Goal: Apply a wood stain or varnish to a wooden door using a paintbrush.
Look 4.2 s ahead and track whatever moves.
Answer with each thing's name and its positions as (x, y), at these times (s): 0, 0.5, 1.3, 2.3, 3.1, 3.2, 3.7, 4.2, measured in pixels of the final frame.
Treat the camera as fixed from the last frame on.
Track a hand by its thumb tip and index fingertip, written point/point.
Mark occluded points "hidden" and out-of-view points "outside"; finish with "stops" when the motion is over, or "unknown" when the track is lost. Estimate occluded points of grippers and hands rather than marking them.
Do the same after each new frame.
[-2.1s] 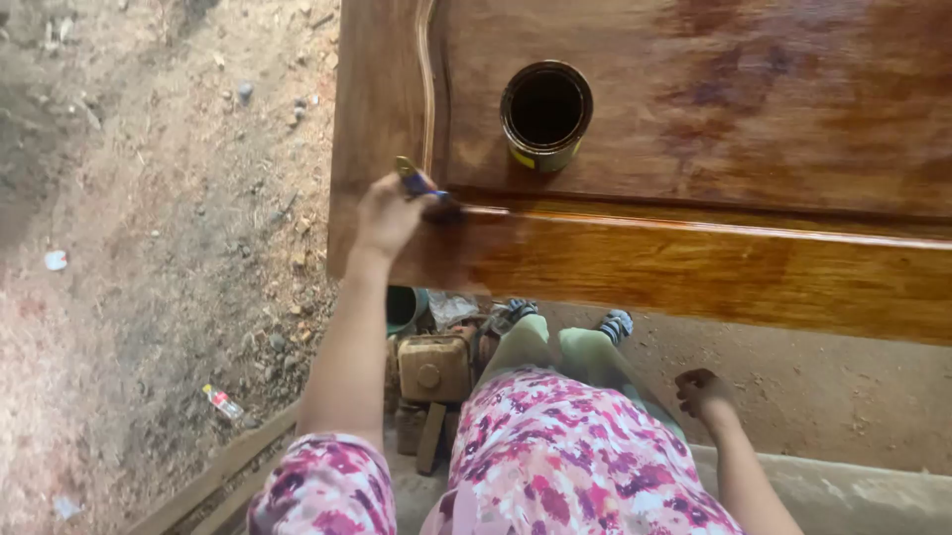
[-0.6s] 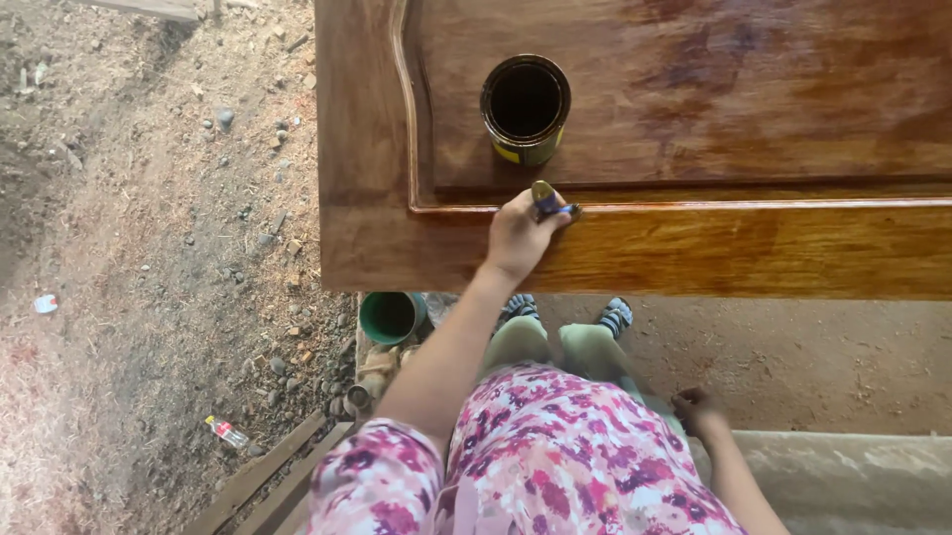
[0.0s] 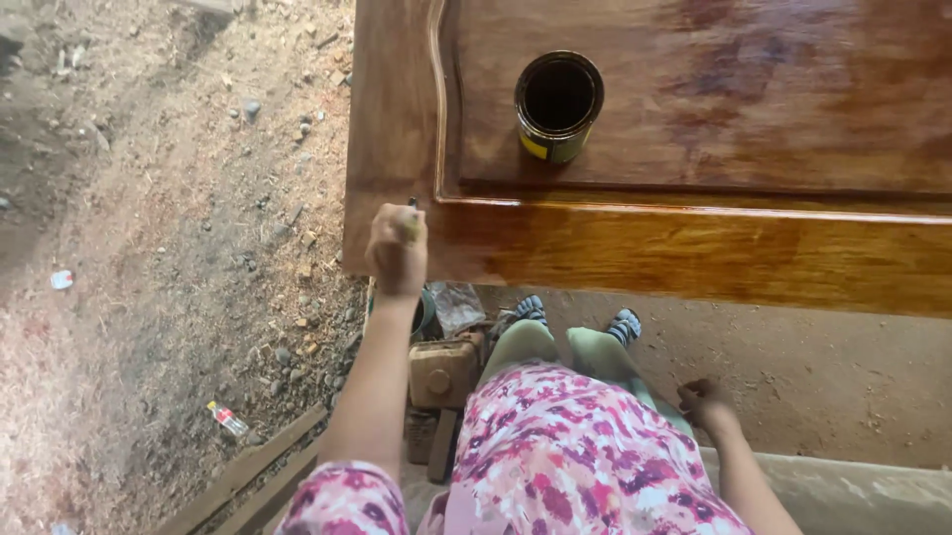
paintbrush with blue and yellow handle: (411, 220) (560, 255) (498, 276) (612, 272) (640, 257) (623, 265) (693, 296) (589, 240)
left hand: (422, 211)/(413, 213) (574, 257)/(566, 254) (508, 272)/(511, 275) (619, 273)/(630, 272) (567, 279)/(572, 266) (489, 254)/(489, 241) (343, 272)/(337, 260) (354, 273)/(344, 261)
right hand: (679, 387)/(682, 389) (673, 380)/(673, 380) (664, 383)/(670, 383) (685, 398)/(689, 399) (614, 258)/(631, 241) (609, 256)/(618, 244) (671, 299)/(676, 282) (580, 251)/(572, 232)

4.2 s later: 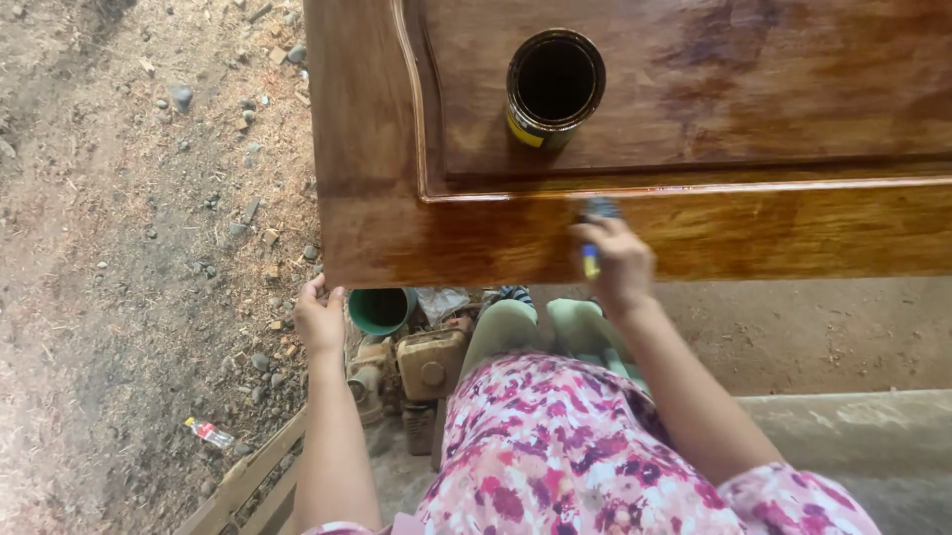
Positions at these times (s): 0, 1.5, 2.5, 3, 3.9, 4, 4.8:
paintbrush with blue and yellow handle: (595, 233) (910, 289) (754, 305) (485, 296) (462, 278) (406, 280) (356, 281)
left hand: (340, 288)/(326, 275) (386, 406)/(372, 401) (379, 403)/(371, 392) (365, 367)/(355, 354) (362, 397)/(351, 388) (365, 393)/(355, 384) (367, 414)/(359, 407)
right hand: (586, 246)/(577, 227) (886, 282)/(886, 273) (744, 316)/(719, 310) (490, 306)/(477, 304) (460, 295)/(454, 294) (398, 291)/(403, 288) (357, 284)/(366, 284)

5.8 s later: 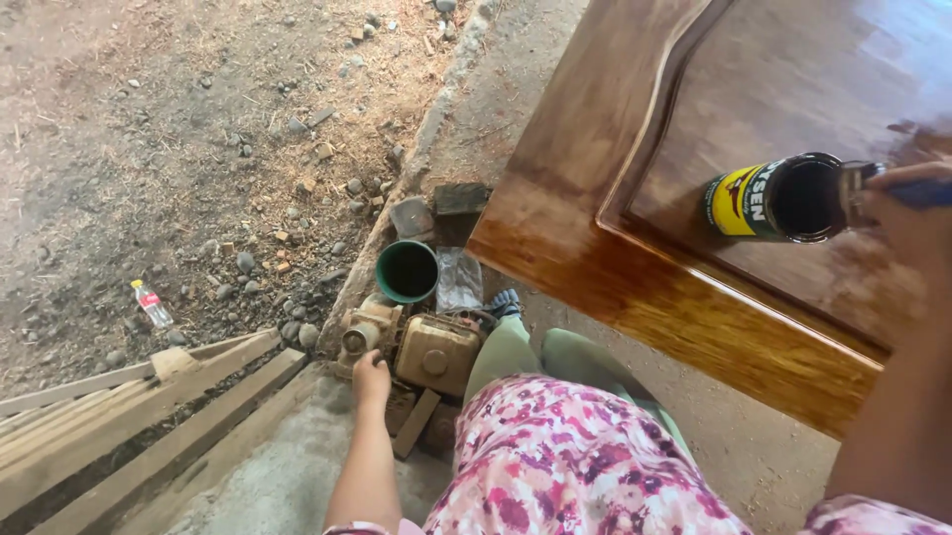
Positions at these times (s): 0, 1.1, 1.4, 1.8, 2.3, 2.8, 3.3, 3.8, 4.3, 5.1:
paintbrush with blue and yellow handle: (892, 193) (877, 191) (887, 191) (891, 202) (883, 212) (887, 242) (880, 236) (938, 323) (859, 283) (740, 240)
open varnish can with yellow and green label: (775, 199) (775, 199) (775, 199) (775, 199) (775, 199) (775, 199) (775, 199) (778, 196) (855, 83) (854, 73)
left hand: (383, 357)/(376, 347) (385, 357)/(379, 347) (384, 357)/(377, 346) (384, 357)/(378, 347) (383, 350)/(378, 339) (386, 346)/(380, 335) (467, 254)/(467, 245) (685, 184)/(715, 203) (744, 81)/(749, 103) (484, 113)/(480, 98)
right hand: (869, 227)/(879, 217) (880, 209)/(900, 198) (882, 200)/(912, 189) (898, 210)/(928, 201) (920, 235)/(931, 233) (933, 271)/(920, 263) (895, 263)/(886, 256) (939, 332)/(937, 324) (899, 294)/(876, 278) (744, 235)/(760, 233)

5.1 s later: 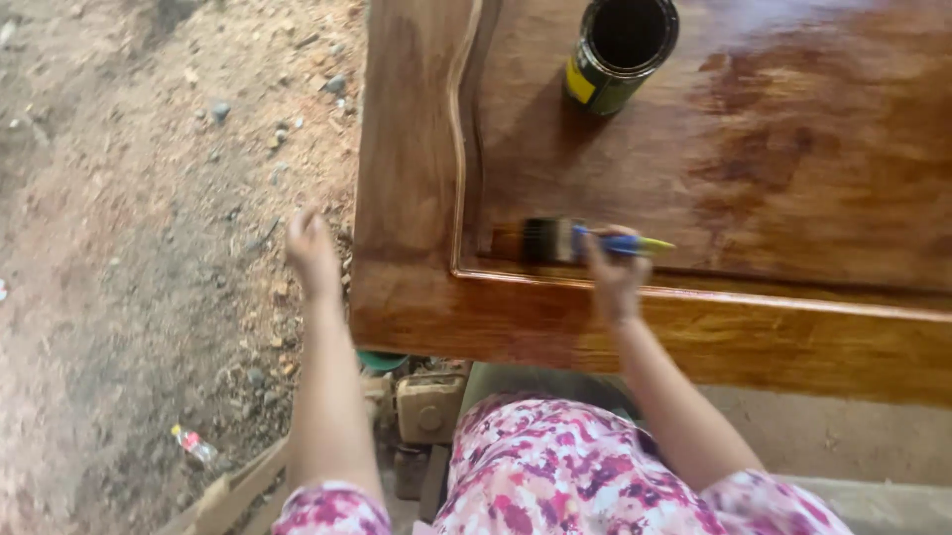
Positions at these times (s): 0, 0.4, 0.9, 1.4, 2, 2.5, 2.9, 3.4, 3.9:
paintbrush with blue and yellow handle: (588, 242) (746, 258) (514, 247) (708, 246) (749, 274) (619, 205) (816, 217) (490, 180) (584, 181)
open varnish can with yellow and green label: (620, 52) (620, 52) (620, 52) (620, 52) (620, 52) (613, 42) (608, 42) (393, 86) (298, 177)
left hand: (316, 219)/(311, 207) (274, 298)/(274, 288) (270, 285)/(272, 277) (233, 288)/(234, 280) (461, 131)/(429, 85) (628, 115)/(570, 10) (633, 90)/(579, 8) (445, 124)/(348, 68) (341, 205)/(248, 164)
right hand: (589, 236)/(602, 230) (747, 250)/(753, 257) (509, 244)/(518, 243) (705, 236)/(711, 242) (755, 267)/(768, 271) (608, 204)/(617, 203) (812, 207)/(819, 213) (480, 188)/(477, 181) (580, 172)/(586, 176)

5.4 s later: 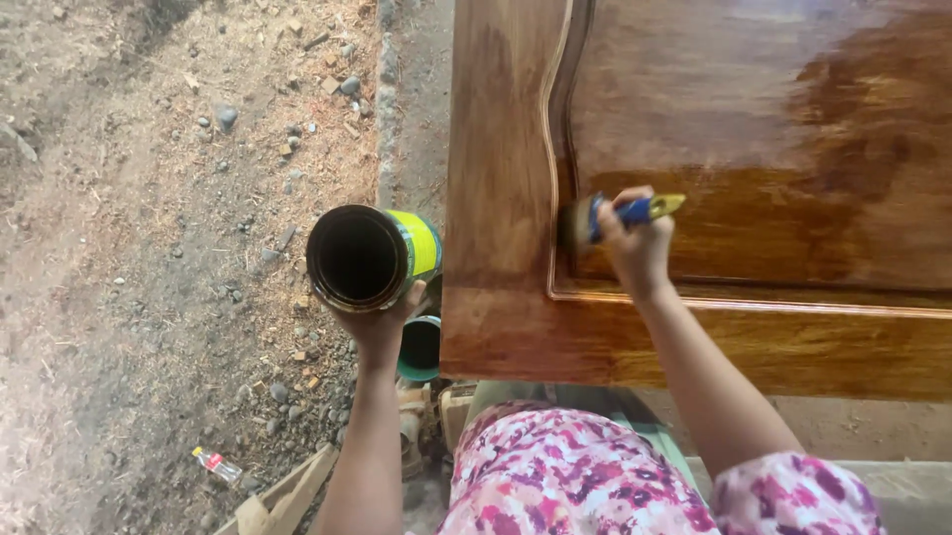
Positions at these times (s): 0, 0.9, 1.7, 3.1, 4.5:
paintbrush with blue and yellow handle: (619, 215) (573, 258) (599, 214) (579, 267) (778, 282)
open varnish can with yellow and green label: (373, 257) (365, 265) (373, 265) (385, 250) (400, 253)
left hand: (420, 282)/(326, 245) (409, 292)/(319, 260) (419, 288)/(327, 258) (431, 280)/(340, 249) (441, 286)/(358, 244)
right hand: (600, 207)/(609, 208) (562, 273)/(566, 258) (577, 215)/(591, 212) (570, 268)/(575, 265) (780, 285)/(786, 283)

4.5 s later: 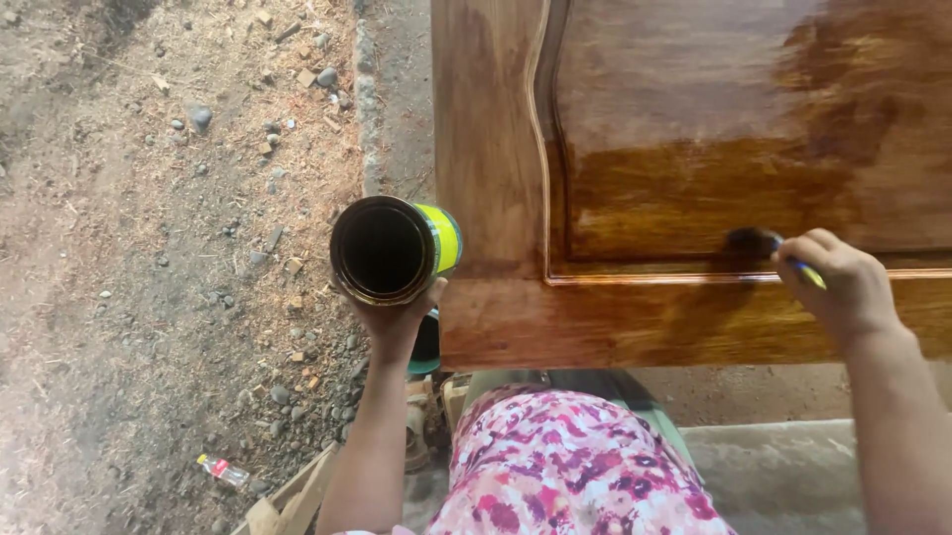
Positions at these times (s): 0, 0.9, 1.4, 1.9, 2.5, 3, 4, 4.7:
paintbrush with blue and yellow handle: (776, 254) (634, 224) (638, 166) (693, 138) (644, 231) (845, 216) (668, 286) (716, 177)
open varnish can with yellow and green label: (394, 250) (456, 238) (460, 238) (464, 236) (465, 233) (463, 232) (468, 227) (476, 217)
left hand: (439, 281)/(350, 243) (500, 271)/(414, 230) (504, 279)/(406, 233) (505, 274)/(416, 224) (504, 270)/(419, 221) (503, 269)/(419, 221) (506, 262)/(424, 215) (515, 253)/(429, 206)
right hand: (779, 257)/(785, 254) (632, 224)/(642, 212) (631, 160)/(640, 162) (679, 127)/(689, 134) (631, 229)/(643, 227) (833, 203)/(836, 215) (660, 300)/(653, 288) (703, 183)/(702, 179)

